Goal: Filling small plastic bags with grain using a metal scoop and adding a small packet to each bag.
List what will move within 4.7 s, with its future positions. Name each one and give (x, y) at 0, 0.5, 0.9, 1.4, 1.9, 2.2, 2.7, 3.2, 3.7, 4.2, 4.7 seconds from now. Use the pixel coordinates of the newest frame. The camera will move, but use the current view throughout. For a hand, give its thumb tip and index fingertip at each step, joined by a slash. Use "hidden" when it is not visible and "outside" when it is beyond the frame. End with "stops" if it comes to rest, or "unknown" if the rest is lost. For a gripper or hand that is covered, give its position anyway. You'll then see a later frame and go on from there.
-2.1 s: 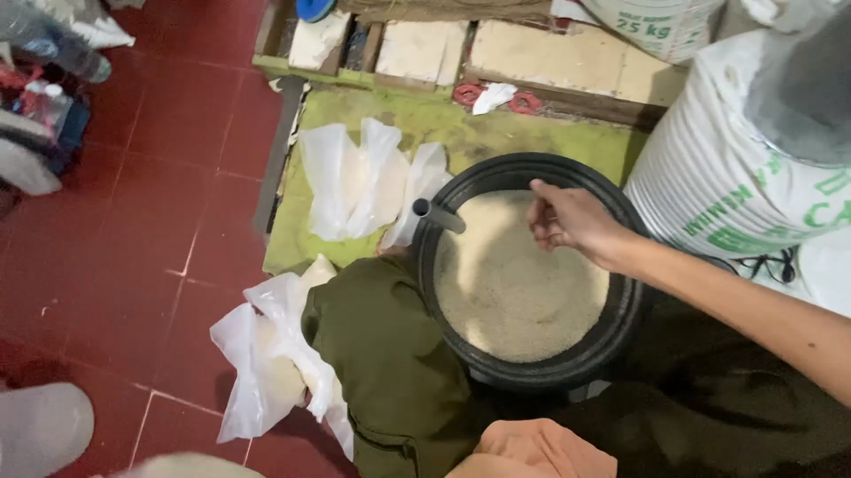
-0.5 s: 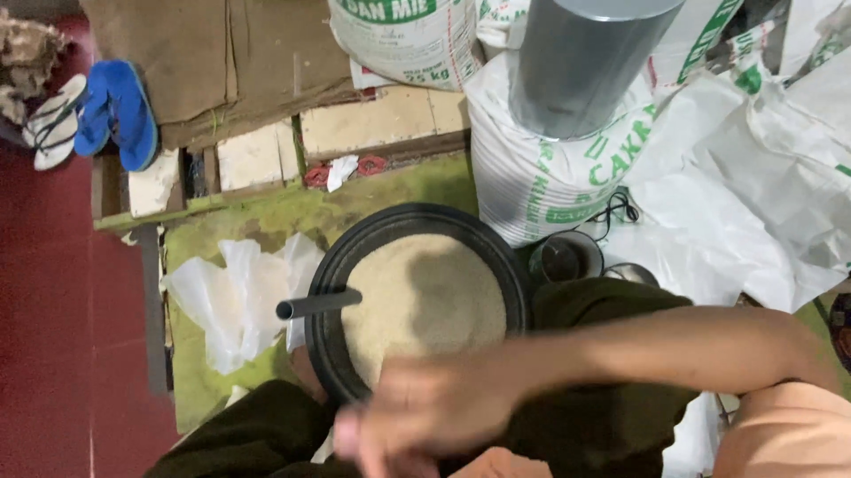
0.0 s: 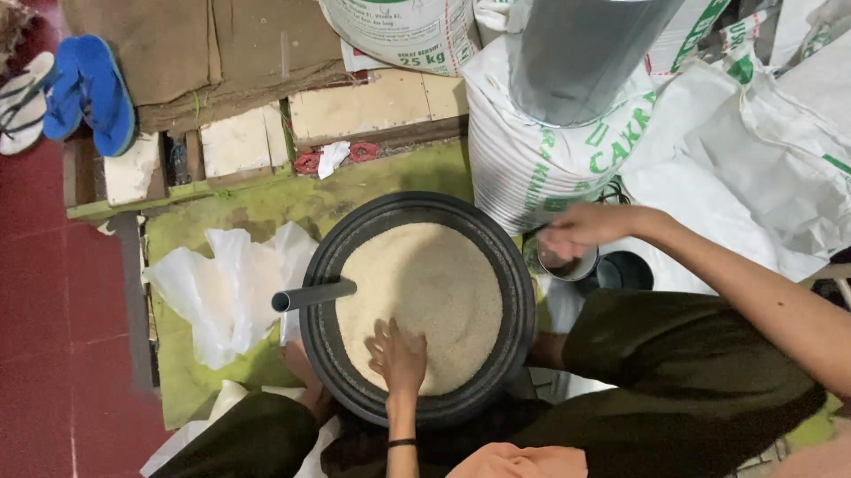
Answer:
gray metal scoop cup: (621, 275) (621, 275) (636, 279) (485, 277) (381, 275) (391, 279) stops
green and white patterned mug: (565, 258) (565, 258) (565, 258) (565, 258) (565, 258) (565, 258) (565, 258) (540, 257) (535, 273) (537, 264) (436, 291)
left hand: (420, 335)/(391, 318) (455, 350)/(437, 340) (427, 343)/(402, 329) (444, 345)/(429, 342) (446, 343)/(431, 342) (435, 336)/(426, 331) (439, 341)/(407, 324) (445, 348)/(433, 333) (443, 348)/(415, 325) (447, 348)/(432, 332) (440, 336)/(414, 319)
right hand: (545, 233)/(558, 256) (591, 303)/(592, 307) (626, 262)/(648, 271) (489, 270)/(518, 274) (406, 321)/(423, 300) (423, 282)/(431, 278) (564, 253)/(585, 233) (568, 256)/(591, 226) (561, 279)/(596, 267) (533, 256)/(557, 240) (470, 303)/(478, 283)

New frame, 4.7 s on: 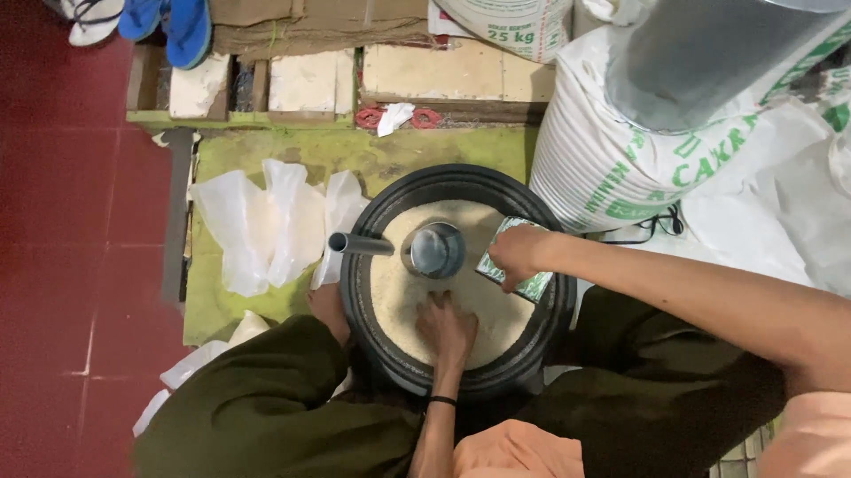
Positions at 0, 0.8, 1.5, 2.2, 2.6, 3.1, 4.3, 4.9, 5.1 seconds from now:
green and white patterned mug: (515, 262) (456, 245) (463, 302) (492, 290) (486, 288) (488, 259) (496, 269) (489, 282) (495, 273)
left hand: (470, 316)/(446, 295) (437, 303)/(445, 301) (435, 298)/(445, 301) (426, 298)/(437, 296) (430, 297)/(433, 299) (439, 294)/(440, 301) (464, 291)/(461, 284) (438, 299)/(420, 303) (426, 304)/(425, 306)
right hand: (508, 290)/(520, 272) (489, 285)/(510, 281) (472, 304)/(513, 308) (484, 280)/(503, 281) (508, 273)/(528, 269) (484, 284)/(487, 267) (504, 254)/(524, 252) (485, 279)/(494, 270) (480, 286)/(488, 275)

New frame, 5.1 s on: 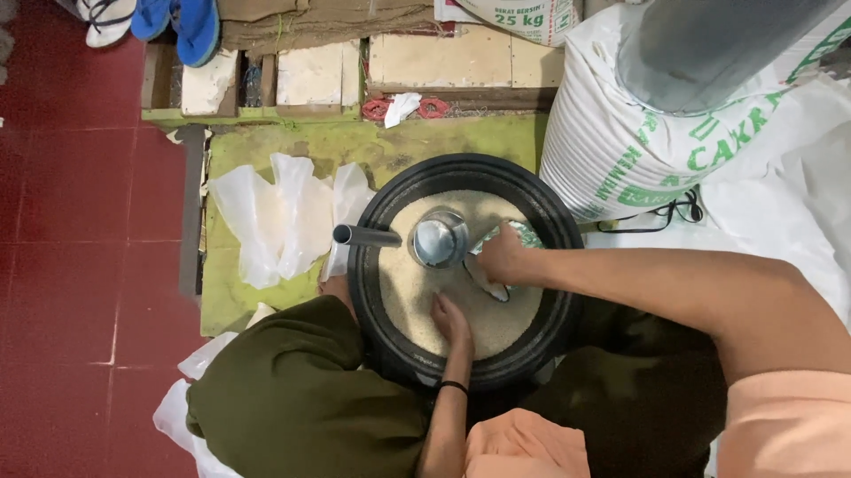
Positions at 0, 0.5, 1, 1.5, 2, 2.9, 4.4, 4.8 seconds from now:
left hand: (437, 294)/(437, 296) (448, 272)/(471, 280) (471, 274)/(487, 271) (474, 280)/(474, 271) (434, 283)/(419, 287) (441, 286)/(443, 295) (458, 299)/(458, 305) (456, 273)/(474, 286)
right hand: (491, 276)/(500, 264) (485, 277)/(498, 276) (491, 270)/(499, 267) (521, 241)/(526, 234) (493, 268)/(509, 260) (497, 271)/(509, 263) (500, 275)/(511, 270) (496, 276)/(511, 273)

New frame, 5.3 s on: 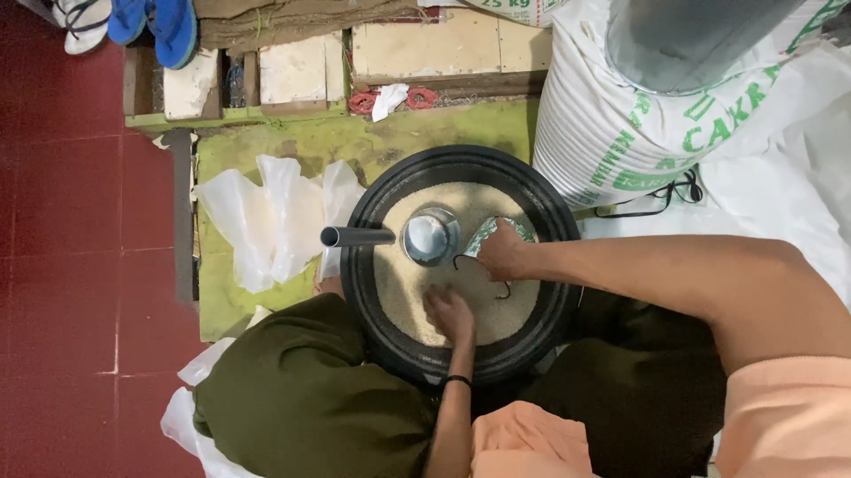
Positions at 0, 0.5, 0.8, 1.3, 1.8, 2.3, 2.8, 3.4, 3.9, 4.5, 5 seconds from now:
left hand: (441, 289)/(431, 289) (449, 267)/(462, 271) (491, 254)/(486, 245) (423, 283)/(419, 277) (430, 288)/(431, 291) (452, 258)/(459, 273) (452, 258)/(456, 262) (438, 281)/(419, 277) (424, 285)/(427, 290) (427, 282)/(418, 282) (454, 286)/(453, 292)
right hand: (486, 269)/(501, 260) (493, 263)/(504, 252) (510, 240)/(523, 227) (511, 237)/(524, 233) (493, 272)/(506, 265) (503, 279)/(508, 264) (515, 264)/(518, 255) (512, 265)/(517, 255) stops

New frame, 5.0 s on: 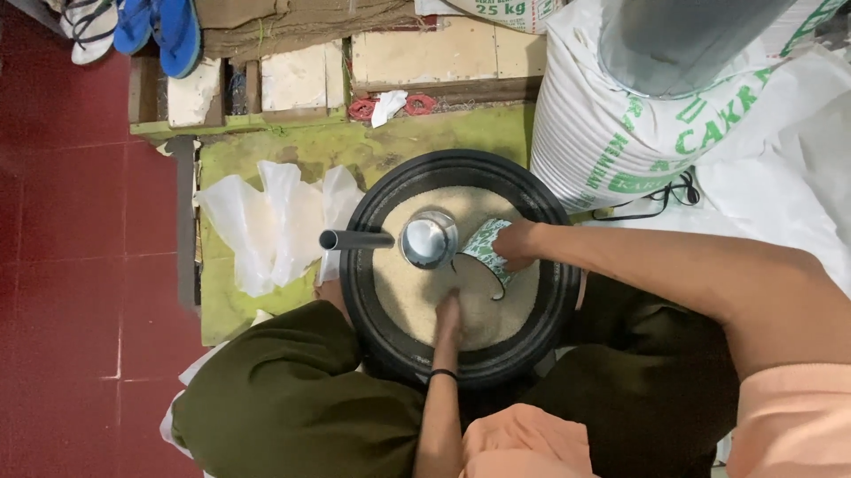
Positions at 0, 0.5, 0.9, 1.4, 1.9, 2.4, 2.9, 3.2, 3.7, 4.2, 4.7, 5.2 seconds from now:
left hand: (453, 289)/(453, 295) (441, 265)/(439, 276) (431, 290)/(422, 291) (445, 290)/(459, 297) (438, 286)/(439, 287) (461, 293)/(461, 298) (459, 264)/(469, 267) (449, 290)/(447, 289) (448, 268)/(451, 278) (454, 277)/(455, 276) (456, 291)/(461, 296) (451, 269)/(462, 273)

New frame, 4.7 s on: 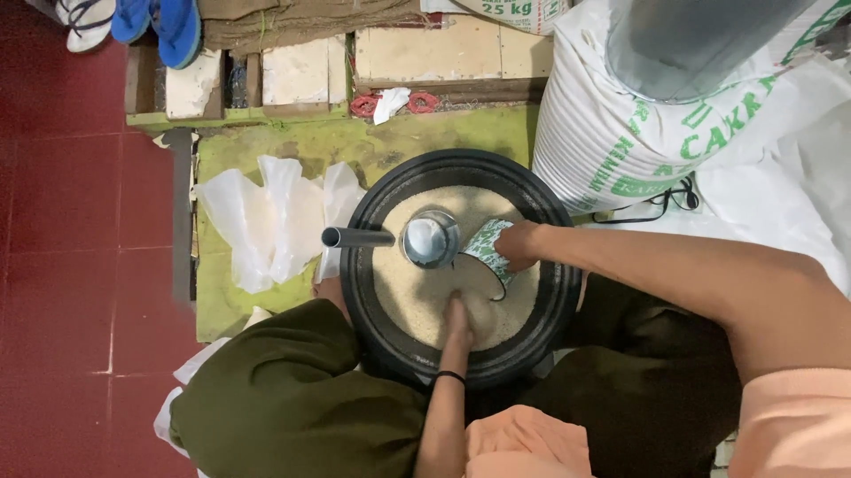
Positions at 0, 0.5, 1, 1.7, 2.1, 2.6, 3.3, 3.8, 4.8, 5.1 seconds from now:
green and white patterned mug: (488, 255) (485, 255) (487, 255) (488, 256) (491, 255) (496, 252) stops
left hand: (455, 290)/(459, 295) (451, 268)/(461, 272) (444, 292)/(444, 292) (455, 241)/(478, 249) (443, 259)/(462, 260) (466, 261)/(460, 270) (481, 268)/(484, 279) (468, 265)/(474, 279) stops
right hand: (510, 267)/(513, 254) (511, 268)/(514, 255) (512, 268)/(515, 257) (510, 283)/(512, 257) (498, 266)/(508, 249) (514, 237)/(522, 235) (515, 230)/(533, 228) (514, 233)/(522, 235) (506, 234)/(515, 231) (501, 252)/(500, 250)

